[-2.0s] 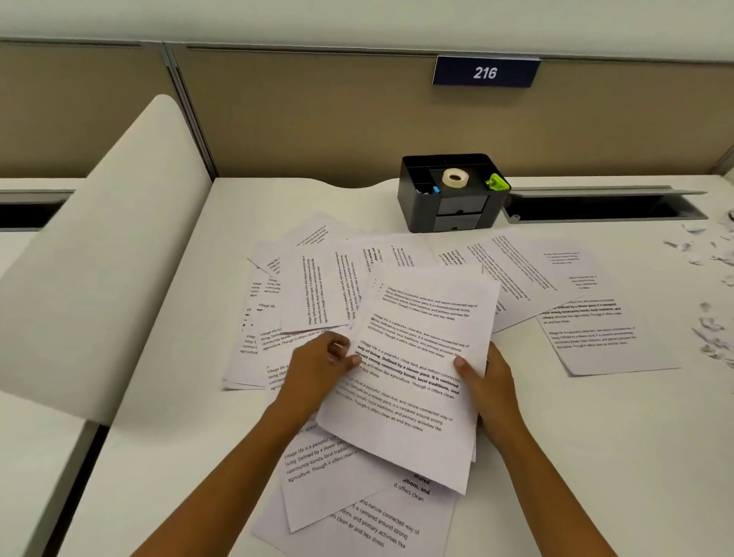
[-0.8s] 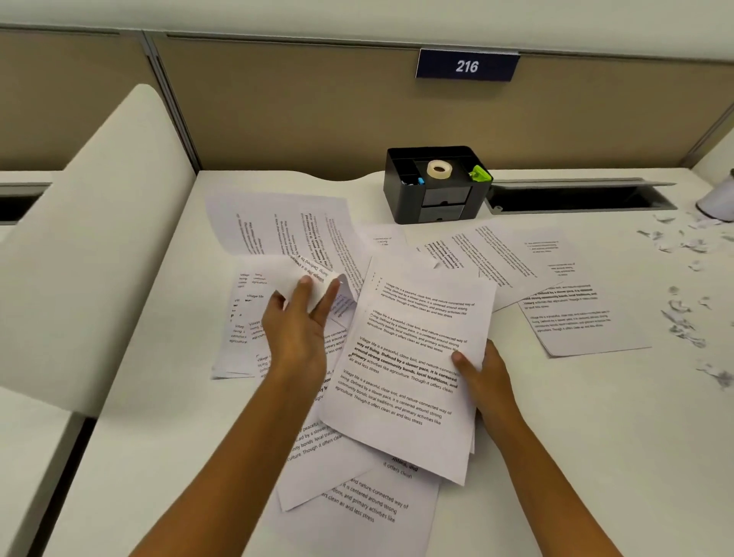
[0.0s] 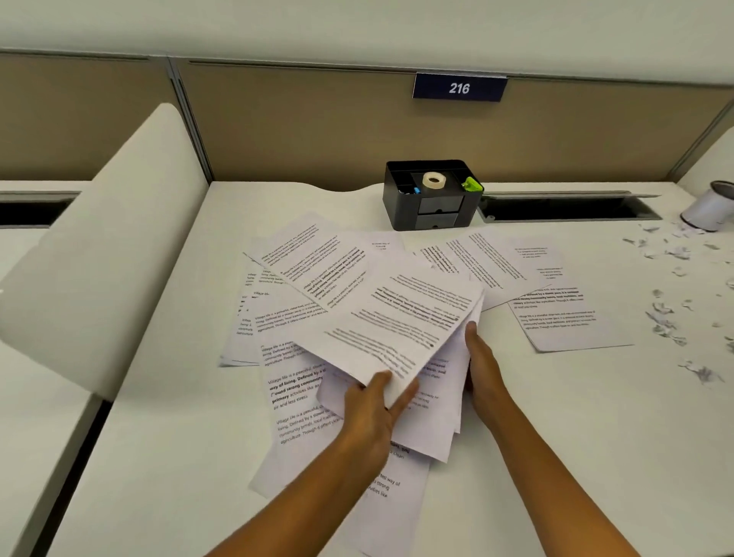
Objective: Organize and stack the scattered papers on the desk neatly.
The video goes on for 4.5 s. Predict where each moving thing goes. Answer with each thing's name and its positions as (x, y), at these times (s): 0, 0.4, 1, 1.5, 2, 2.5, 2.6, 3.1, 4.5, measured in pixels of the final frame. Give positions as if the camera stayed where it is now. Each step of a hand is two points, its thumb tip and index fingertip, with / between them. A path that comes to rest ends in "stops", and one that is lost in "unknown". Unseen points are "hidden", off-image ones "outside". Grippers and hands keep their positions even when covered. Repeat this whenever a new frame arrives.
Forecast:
stack of printed papers: (419, 396) (404, 362) (411, 360) (409, 357) (410, 356) (409, 364) (404, 390) (405, 348) (408, 278)
printed sheet: (392, 322) (416, 345) (420, 343) (416, 342) (417, 343) (417, 349) (415, 389) hidden hidden
printed sheet: (321, 262) (321, 262) (325, 258) (327, 260) (339, 223) (376, 207) (395, 266) (407, 331) (414, 275)
left hand: (393, 372)/(388, 361) (427, 408)/(433, 432) (321, 274)/(278, 267) (315, 262)/(276, 265) (321, 234)/(319, 237) (324, 223)/(323, 220) (340, 259)/(341, 255) (376, 315)/(362, 311) (342, 211)/(318, 179)
right hand: (465, 323)/(446, 326) (443, 352)/(453, 330) (448, 351)/(465, 330) (447, 349)/(466, 330) (446, 350)/(464, 330) (447, 350)/(464, 331) (448, 348)/(461, 330) (443, 338)/(453, 318) (502, 241)/(525, 218)

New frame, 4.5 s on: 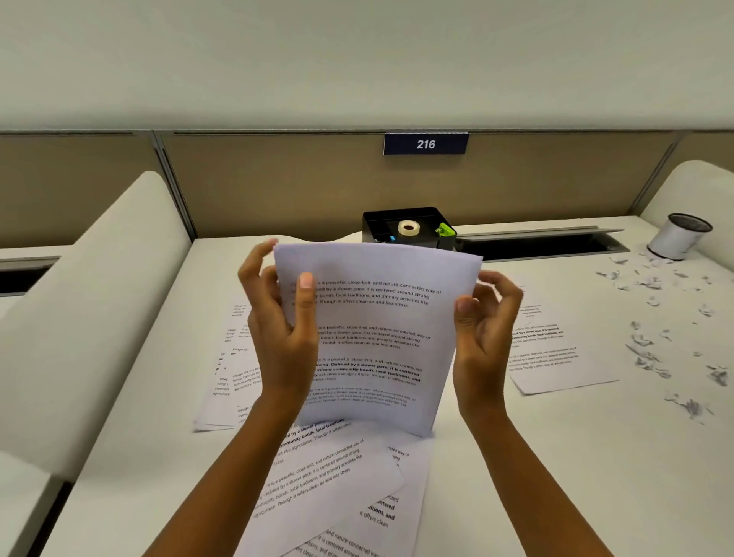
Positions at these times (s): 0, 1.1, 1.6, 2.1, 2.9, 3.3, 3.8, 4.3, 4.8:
stack of printed papers: (373, 335) (372, 347) (375, 345) (379, 343) (418, 344) (438, 363) (487, 406) (486, 438) (488, 437)
printed sheet: (373, 335) (372, 347) (375, 345) (379, 343) (418, 344) (438, 363) (487, 406) (486, 438) (488, 437)
small bunch of printed sheets: (327, 465) (327, 465) (327, 465) (327, 465) (310, 447) (312, 437) (332, 455) (369, 467) (364, 422)
left hand: (304, 274)/(280, 245) (296, 333)/(300, 323) (304, 334)/(304, 324) (311, 349)/(312, 339) (305, 430)/(233, 386) (300, 430)/(232, 398) (284, 430)/(278, 412) (340, 452)/(306, 409) (333, 377)/(331, 366)
right hand: (462, 293)/(481, 271) (434, 344)/(437, 335) (432, 354)/(431, 340) (430, 364)/(428, 345) (471, 360)/(473, 344) (495, 384)/(493, 367) (554, 431)/(550, 408) (552, 458)/(548, 434) (558, 460)/(554, 434)

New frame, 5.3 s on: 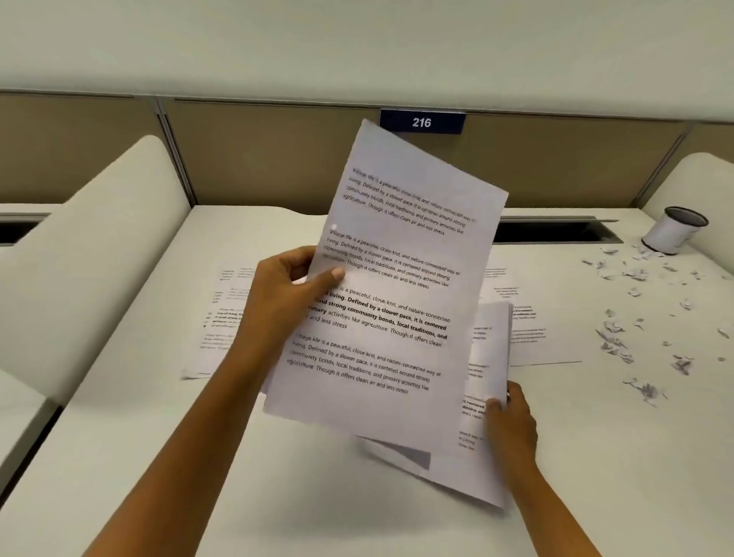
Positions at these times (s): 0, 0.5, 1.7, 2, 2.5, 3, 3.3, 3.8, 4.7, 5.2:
stack of printed papers: (476, 408) (485, 402) (442, 307) (436, 316) (424, 310) (425, 305) (414, 309) (359, 318) (328, 363) (315, 373)
small bunch of printed sheets: (384, 296) (407, 398) (451, 308) (443, 317) (428, 309) (428, 303) (416, 308) (361, 318) (330, 363) (316, 373)
printed sheet: (438, 287) (438, 287) (438, 287) (438, 287) (438, 287) (438, 287) (438, 287) (438, 287) (438, 287) (444, 315)
printed sheet: (533, 322) (533, 322) (533, 322) (533, 322) (533, 322) (533, 322) (533, 322) (533, 322) (538, 337) (542, 344)
left hand: (342, 271)/(340, 254) (370, 372)/(353, 350) (379, 271)/(382, 265) (376, 278)/(381, 271) (362, 292)/(363, 282) (356, 300)/(362, 295) (353, 302)/(353, 295) (301, 336)/(313, 339) (270, 373)/(279, 378) (258, 384)/(268, 386)
right hand: (497, 405)/(495, 386) (503, 384)/(486, 383) (488, 302)/(493, 280) (482, 299)/(489, 276) (472, 306)/(478, 285) (491, 297)/(478, 285) (474, 306)/(472, 282) (462, 329)/(466, 306) (454, 356)/(443, 345) (434, 387)/(424, 347)

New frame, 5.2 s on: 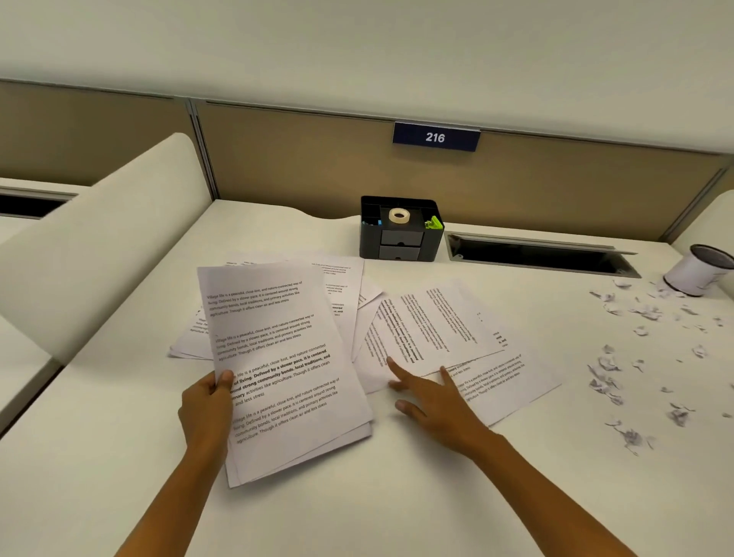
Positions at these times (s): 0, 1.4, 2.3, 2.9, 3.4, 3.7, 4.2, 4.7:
stack of printed papers: (282, 368) (314, 367) (286, 380) (291, 387) (307, 382) (350, 371) (391, 326) (411, 320)
small bunch of printed sheets: (282, 368) (314, 367) (286, 380) (291, 387) (307, 382) (350, 371) (387, 325) (411, 320)
printed sheet: (424, 330) (434, 348) (439, 343) (459, 362) (446, 369) (454, 369) (479, 300) hidden
printed sheet: (505, 370) (518, 377) (518, 377) (503, 370) (490, 364) (487, 354) (490, 309) hidden
left hand: (225, 370)/(236, 373) (256, 368)/(268, 373) (223, 387)/(238, 391) (226, 391)/(241, 396) (245, 381)/(259, 386) (290, 364)/(305, 370) (329, 331)/(343, 323) (333, 300)/(328, 306)
right hand: (397, 398)/(392, 357) (426, 377)/(462, 371) (479, 364)/(489, 351) (486, 362)/(513, 338) (491, 378)/(502, 366) (487, 368)/(499, 359) (487, 352)/(493, 347) (463, 345)/(488, 317)

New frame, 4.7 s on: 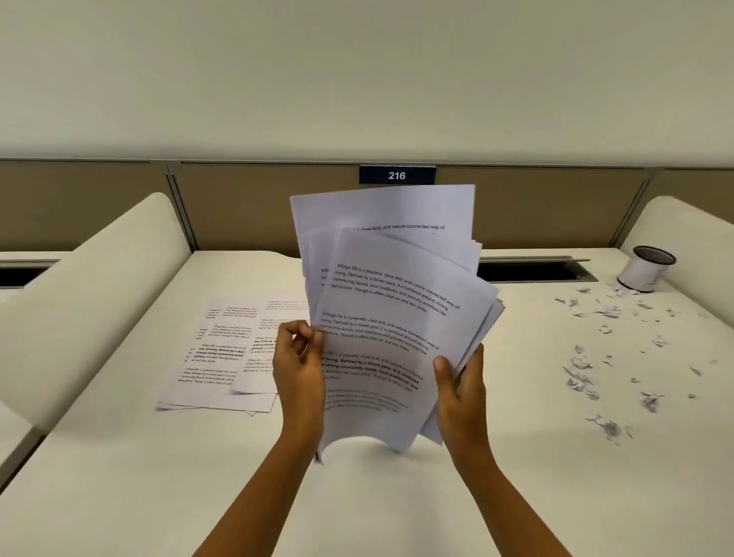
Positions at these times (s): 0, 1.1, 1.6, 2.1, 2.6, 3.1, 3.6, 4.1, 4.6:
stack of printed papers: (390, 339) (379, 371) (378, 382) (377, 381) (372, 343) (371, 337) (391, 345) (390, 353) (390, 355)
small bunch of printed sheets: (390, 339) (379, 371) (378, 382) (377, 381) (372, 343) (371, 337) (391, 345) (390, 353) (390, 355)
printed sheet: (266, 345) (266, 345) (266, 345) (266, 345) (266, 345) (266, 345) (303, 304) (271, 319) (262, 314)
small bunch of printed sheets: (210, 356) (210, 356) (210, 356) (210, 356) (210, 356) (210, 356) (210, 356) (210, 356) (210, 341)
left hand: (317, 329)/(313, 335) (314, 358)/(319, 352) (307, 333)/(294, 303) (293, 365)/(306, 356) (305, 350)/(313, 338) (287, 340)/(260, 335) (275, 347)/(245, 334) (224, 356)/(202, 357) (205, 352)/(194, 353)
right hand: (440, 356)/(457, 327) (439, 369)/(436, 365) (449, 332)/(477, 302) (453, 350)/(444, 337) (423, 360)/(416, 350) (419, 333)/(415, 333) (431, 346)/(427, 339) (431, 351)/(426, 343) (431, 352)/(428, 345)

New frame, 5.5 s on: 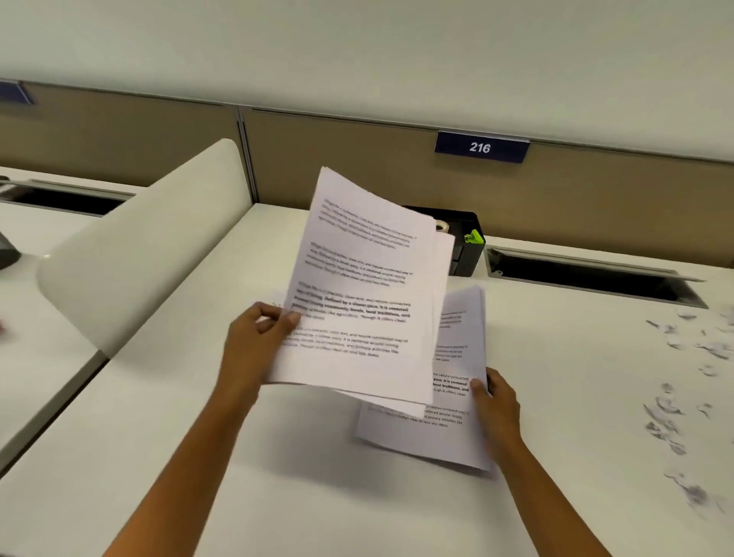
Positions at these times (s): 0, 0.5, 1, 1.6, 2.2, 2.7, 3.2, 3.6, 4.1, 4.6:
stack of printed papers: (450, 385) (425, 389) (430, 394) (437, 327) (444, 385) (442, 403) (443, 385) (434, 387) (429, 383) (470, 366)
printed sheet: (358, 287) (420, 390) (431, 403) (451, 350) (487, 451) (503, 506) (473, 433) (461, 434) (441, 406) (472, 364)
small bunch of printed sheets: (365, 301) (423, 390) (430, 393) (440, 323) (441, 380) (439, 396) (441, 381) (432, 383) (427, 381) (470, 366)
left hand: (297, 313)/(288, 322) (361, 391)/(352, 388) (374, 395)/(370, 385) (370, 326)/(368, 316) (379, 334)/(357, 297) (383, 333)/(360, 289) (376, 370)/(378, 355) (365, 361)/(358, 348) (359, 380)/(363, 371) (340, 346)/(340, 341)
right hand: (477, 381)/(472, 369) (492, 386)/(476, 390) (474, 403)/(483, 384) (496, 359)/(512, 332) (515, 364)/(540, 340) (536, 367)/(554, 318) (505, 406)/(505, 387) (505, 408)/(505, 393) (487, 409)/(486, 394) (531, 375)/(526, 370)

